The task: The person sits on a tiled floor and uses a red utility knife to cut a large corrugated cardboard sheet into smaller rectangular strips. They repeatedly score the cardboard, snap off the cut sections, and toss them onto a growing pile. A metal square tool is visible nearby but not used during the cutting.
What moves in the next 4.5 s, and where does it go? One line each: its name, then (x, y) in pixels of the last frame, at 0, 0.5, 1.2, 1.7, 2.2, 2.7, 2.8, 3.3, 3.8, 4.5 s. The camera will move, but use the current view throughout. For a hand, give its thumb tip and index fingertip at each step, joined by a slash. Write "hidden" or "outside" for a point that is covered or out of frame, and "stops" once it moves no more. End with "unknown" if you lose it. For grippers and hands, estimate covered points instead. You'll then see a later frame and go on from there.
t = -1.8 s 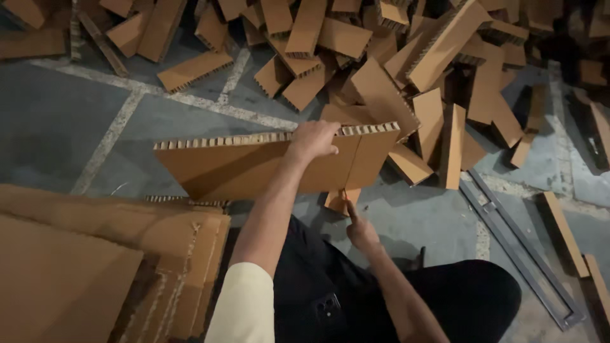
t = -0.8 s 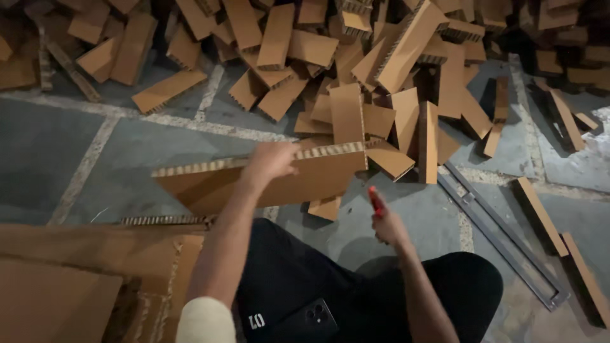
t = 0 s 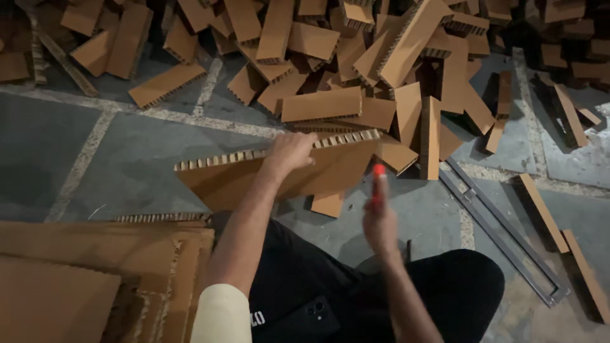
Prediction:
red utility knife: (378, 185) (349, 172) (345, 163) (337, 210) (377, 189) (375, 199) (379, 188) (354, 172) (365, 167) (351, 199)
honeycomb cardboard sheet: (278, 171) (278, 173) (279, 176) (279, 177) (256, 182) (259, 177) (273, 172) (304, 170) (317, 167) (314, 171)
cardboard strip: hidden hidden hidden (339, 161) (326, 121) (316, 114) stops
left hand: (311, 162)/(307, 146) (313, 162)/(310, 144) (313, 164)/(308, 148) (313, 165)/(307, 149) (306, 163)/(299, 147) (275, 171)/(268, 153) (288, 169)/(281, 153) (322, 161)/(316, 146) (332, 158)/(328, 146) (331, 163)/(327, 149)
right hand: (369, 203)/(385, 176) (349, 198)/(352, 164) (346, 191)/(350, 156) (341, 231)/(339, 204) (368, 208)/(370, 183) (370, 219)/(380, 190) (370, 212)/(385, 184) (354, 198)/(361, 165) (363, 194)/(370, 162) (351, 223)/(354, 194)

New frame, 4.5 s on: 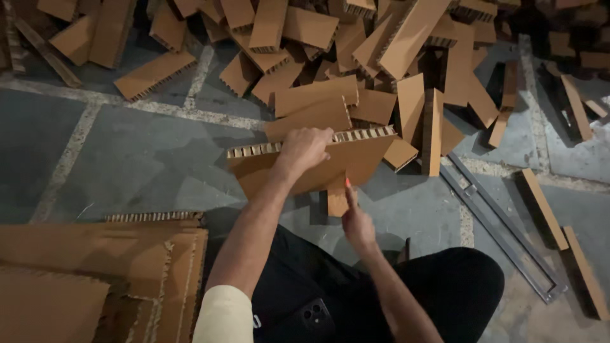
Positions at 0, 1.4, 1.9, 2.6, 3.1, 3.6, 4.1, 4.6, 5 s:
red utility knife: (349, 189) (362, 176) (370, 176) (317, 160) (314, 153) (313, 193) (368, 162) (355, 175) (318, 165)
honeycomb cardboard sheet: (311, 162) (266, 162) (293, 154) (293, 154) (293, 154) (292, 154) (271, 161) (308, 153) (310, 152)
cardboard strip: (371, 157) (354, 126) (360, 129) stops
cardboard strip: hidden hidden hidden hidden hidden (331, 143) (330, 71) (311, 54) (311, 54)
left hand: (328, 153)/(324, 138) (255, 162)/(246, 146) (288, 154)/(281, 139) (288, 151)/(283, 133) (288, 151)/(283, 133) (287, 151)/(282, 133) (277, 153)/(273, 135) (292, 153)/(286, 138) (293, 151)/(286, 136)
right hand: (349, 213)/(352, 184) (362, 193)/(358, 168) (359, 194)/(376, 166) (325, 184)/(327, 152) (323, 179)/(324, 143) (323, 215)/(320, 187) (352, 185)/(360, 156) (350, 192)/(365, 164) (326, 190)/(329, 157)

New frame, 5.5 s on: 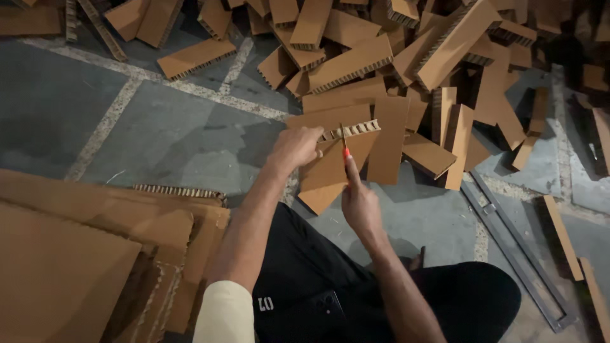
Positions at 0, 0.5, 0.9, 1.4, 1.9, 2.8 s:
red utility knife: (347, 158) (338, 184) (335, 200) (359, 228) (366, 243) (366, 243)
honeycomb cardboard sheet: (338, 155) (339, 156) (334, 154) (312, 159) (314, 154) (278, 165)
cardboard strip: (388, 140) (388, 140) (388, 140) (388, 140) (383, 142) (308, 135)
cardboard strip: hidden (356, 151) (355, 152) (338, 127) (338, 127) (250, 135)
left hand: (320, 152)/(317, 138) (321, 154)/(316, 138) (319, 151)/(314, 136) (311, 152)/(300, 131) (316, 166)/(308, 157) (280, 168)/(265, 174)
right hand: (347, 188)/(354, 154) (342, 210)/(342, 182) (338, 224)/(337, 196) (366, 234)/(367, 217) (376, 170)/(399, 152) (324, 156)/(326, 140)

